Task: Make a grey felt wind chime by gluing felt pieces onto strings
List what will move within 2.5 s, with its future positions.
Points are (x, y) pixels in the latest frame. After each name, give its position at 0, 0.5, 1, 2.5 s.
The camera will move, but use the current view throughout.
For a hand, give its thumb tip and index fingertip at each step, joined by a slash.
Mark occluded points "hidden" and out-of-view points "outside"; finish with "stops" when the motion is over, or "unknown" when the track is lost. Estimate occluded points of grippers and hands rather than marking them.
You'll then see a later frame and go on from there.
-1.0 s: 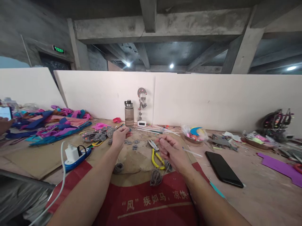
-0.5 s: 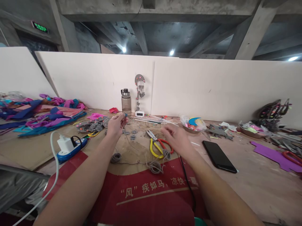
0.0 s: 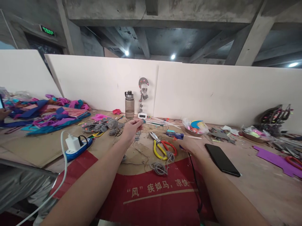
blue hot glue gun: (176, 135) (170, 124) (165, 126) (163, 128)
left hand: (144, 121)/(143, 122) (146, 122)/(144, 124) (149, 124)/(147, 125) (149, 125)/(147, 127)

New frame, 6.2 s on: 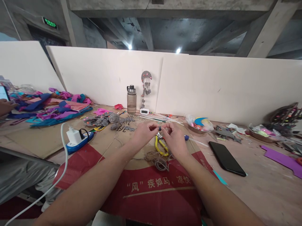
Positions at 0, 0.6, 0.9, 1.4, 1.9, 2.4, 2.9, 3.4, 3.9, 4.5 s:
small grey felt piece on string: (160, 128) (160, 130) (162, 132) (158, 129) (159, 129) (160, 129) (162, 134) (159, 133) (161, 133) (153, 124)
left hand: (158, 129)/(160, 130) (158, 130)/(161, 132) (160, 134)/(162, 134) (157, 129)/(157, 131) (158, 128)/(158, 130) (160, 129)/(160, 132) (160, 134)/(162, 134) (158, 133)/(159, 133) (160, 133)/(161, 134) (151, 124)/(151, 126)
right hand: (163, 128)/(162, 129) (163, 129)/(162, 131) (164, 131)/(163, 133) (162, 132)/(162, 133) (161, 130)/(163, 133) (163, 130)/(164, 131) (164, 135)/(165, 136) (162, 133)/(161, 133) (163, 132)/(163, 134) (161, 132)/(157, 133)

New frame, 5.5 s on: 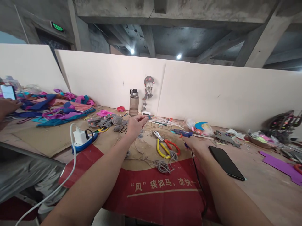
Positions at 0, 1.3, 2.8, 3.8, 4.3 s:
blue hot glue gun: hidden (169, 125) (182, 129) (187, 142) (187, 142)
small grey felt piece on string: (149, 117) (152, 121) (152, 120) (162, 129) (162, 130)
left hand: (149, 117)/(148, 119) (153, 121)/(152, 122) (152, 120)/(151, 122) (159, 129)/(160, 129) (159, 131)/(161, 131)

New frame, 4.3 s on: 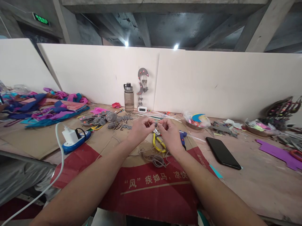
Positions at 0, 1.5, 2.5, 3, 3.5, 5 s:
blue hot glue gun: (182, 135) (182, 135) (178, 122) (165, 117) (162, 119) (161, 120)
small grey felt piece on string: (156, 125) (141, 115) (143, 113) (144, 114) (146, 116) (146, 117)
left hand: (154, 125)/(155, 126) (142, 114)/(141, 116) (142, 112)/(142, 114) (144, 114)/(143, 116) (146, 115)/(145, 118) (147, 116)/(145, 119)
right hand: (159, 124)/(159, 124) (157, 131)/(154, 133) (176, 127)/(178, 125) (164, 127)/(163, 123) (161, 128)/(163, 121) (161, 129)/(161, 123)

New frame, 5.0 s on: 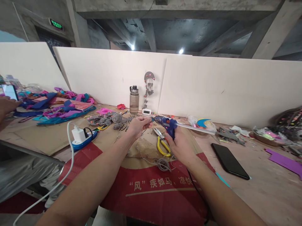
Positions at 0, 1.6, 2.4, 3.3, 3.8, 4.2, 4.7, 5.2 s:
blue hot glue gun: (168, 124) (190, 140) stops
small grey felt piece on string: (152, 119) (161, 126) (162, 126) (164, 129) (162, 128) (165, 130) (164, 131) (161, 127)
left hand: (153, 119)/(151, 121) (159, 126)/(161, 126) (162, 125)/(161, 128) (164, 129)/(163, 128) (161, 130)/(162, 130) (164, 130)/(165, 131) (163, 131)/(165, 133) (161, 128)/(161, 129)
right hand: (167, 132)/(167, 126) (164, 127)/(166, 129) (164, 127)/(165, 130) (168, 130)/(167, 132) (167, 129)/(166, 130) (168, 127)/(167, 128) (166, 128)/(166, 129) (165, 131)/(164, 132)

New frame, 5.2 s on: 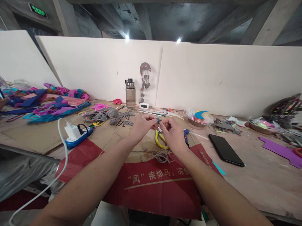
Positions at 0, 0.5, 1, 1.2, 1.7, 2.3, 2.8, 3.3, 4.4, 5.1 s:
small grey felt piece on string: (159, 121) (160, 121) (162, 122) (163, 123) (161, 123) (162, 124) (161, 128) (159, 126) (123, 103) (141, 107)
left hand: (158, 121)/(158, 122) (160, 121)/(159, 122) (162, 123)/(161, 124) (162, 123)/(161, 123) (161, 122)/(159, 124) (163, 125)/(162, 126) (158, 128)/(161, 127) (157, 126)/(159, 127) (123, 103)/(122, 104) (141, 107)/(140, 108)
right hand: (162, 124)/(162, 126) (163, 123)/(164, 125) (163, 122)/(166, 125) (164, 122)/(167, 125) (161, 125)/(161, 124) (164, 124)/(164, 127) (163, 128)/(163, 130) (162, 127)/(161, 126) (160, 148)/(156, 155) (179, 132)/(180, 135)

